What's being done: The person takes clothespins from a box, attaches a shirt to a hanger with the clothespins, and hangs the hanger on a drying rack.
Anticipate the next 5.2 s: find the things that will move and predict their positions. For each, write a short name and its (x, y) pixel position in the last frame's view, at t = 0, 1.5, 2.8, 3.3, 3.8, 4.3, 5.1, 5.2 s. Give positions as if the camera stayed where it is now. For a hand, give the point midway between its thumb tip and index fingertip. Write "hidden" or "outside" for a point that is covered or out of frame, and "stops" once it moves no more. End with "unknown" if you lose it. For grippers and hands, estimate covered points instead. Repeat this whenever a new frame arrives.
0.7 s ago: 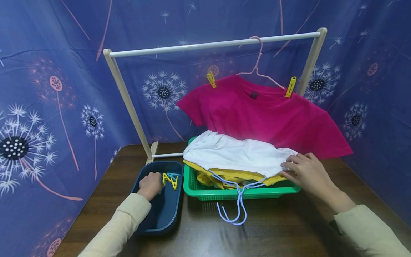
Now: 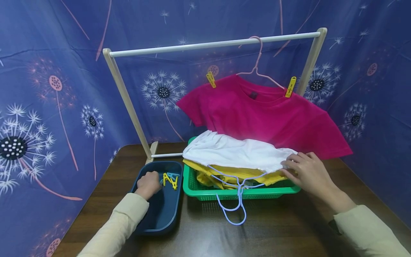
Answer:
light blue wire hanger: (240, 183) (243, 142) (244, 138) stops
light blue clothespin: hidden (161, 159) (183, 145) (189, 145) (194, 146) stops
left hand: (160, 187) (164, 160) (185, 146) (191, 146) (196, 147) (199, 148) (194, 148) (194, 148)
right hand: (285, 169) (288, 155) stops

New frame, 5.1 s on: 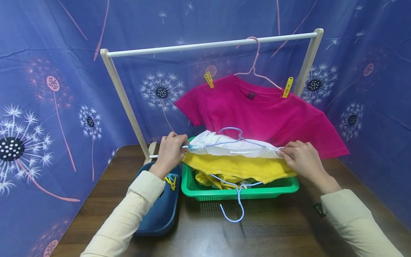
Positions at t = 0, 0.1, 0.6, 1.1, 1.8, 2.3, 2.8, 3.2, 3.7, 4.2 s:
left hand: (192, 148) (192, 148) (192, 147) (190, 146) (169, 161) (167, 172) (166, 179) stops

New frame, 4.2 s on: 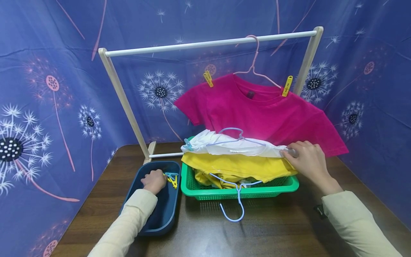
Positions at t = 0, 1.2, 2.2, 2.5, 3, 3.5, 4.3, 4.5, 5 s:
light blue wire hanger: (241, 138) (240, 139) (241, 134) (241, 131) (241, 129) stops
yellow clothespin: hidden (163, 179) (160, 176) (161, 169) (162, 157) (172, 153) (196, 157) (204, 157) (222, 159)
left hand: (165, 178) (163, 185) (159, 179) (161, 175) (163, 159) (174, 154) (199, 158) (207, 159) (227, 161)

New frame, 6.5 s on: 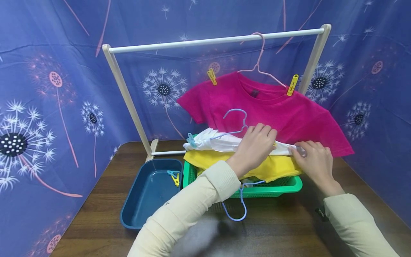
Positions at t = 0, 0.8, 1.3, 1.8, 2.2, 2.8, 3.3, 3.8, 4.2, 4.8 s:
white T-shirt: (230, 143) (235, 144) (235, 145) (235, 144) (235, 144) (229, 143) (241, 145) (237, 144) stops
yellow clothespin: (274, 146) hidden hidden hidden hidden (280, 140) stops
left hand: (279, 143) (291, 142) (297, 145) (293, 146) (288, 148) (262, 156) (234, 148) (208, 137) (192, 137) (188, 144)

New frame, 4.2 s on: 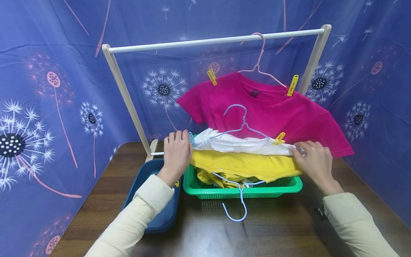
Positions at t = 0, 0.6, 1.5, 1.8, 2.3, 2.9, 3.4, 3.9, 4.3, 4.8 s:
white T-shirt: (238, 144) (238, 143) (238, 143) (240, 142) (240, 135) (240, 127) (240, 121) (239, 115) stops
light blue wire hanger: (245, 124) (245, 123) (244, 120) (245, 115) (246, 103) (243, 81) (241, 68) (242, 55) (243, 52) (242, 56)
light blue clothespin: (191, 138) (191, 138) (191, 137) (191, 134) (189, 125) (185, 108) (184, 97) (183, 86) stops
yellow clothespin: (279, 138) (280, 138) (281, 136) (282, 132) (284, 123) (283, 105) (282, 92) (283, 81) stops
left hand: (192, 138) (188, 144) (190, 145) (189, 142) (187, 131) (182, 115) (180, 104) (179, 92) stops
right hand: (300, 147) (300, 147) (302, 146) (304, 142) (306, 133) (307, 116) (308, 105) (309, 97) stops

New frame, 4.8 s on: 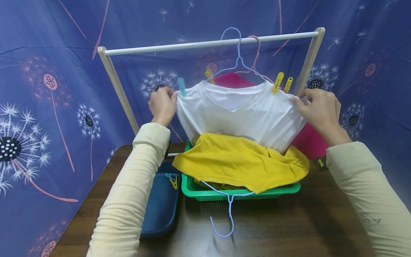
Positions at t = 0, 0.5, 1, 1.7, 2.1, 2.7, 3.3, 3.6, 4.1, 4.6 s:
light blue wire hanger: (239, 58) (238, 66) stops
light blue clothespin: (182, 86) (184, 93) (190, 89) stops
yellow clothespin: (277, 82) (276, 90) stops
left hand: (177, 93) (180, 104) (181, 113) (179, 135) (174, 151) (173, 169) (175, 178) stops
right hand: (303, 97) (302, 104) (304, 107) (306, 133) (298, 155) (290, 173) (288, 184) (287, 186) (288, 188) (290, 184)

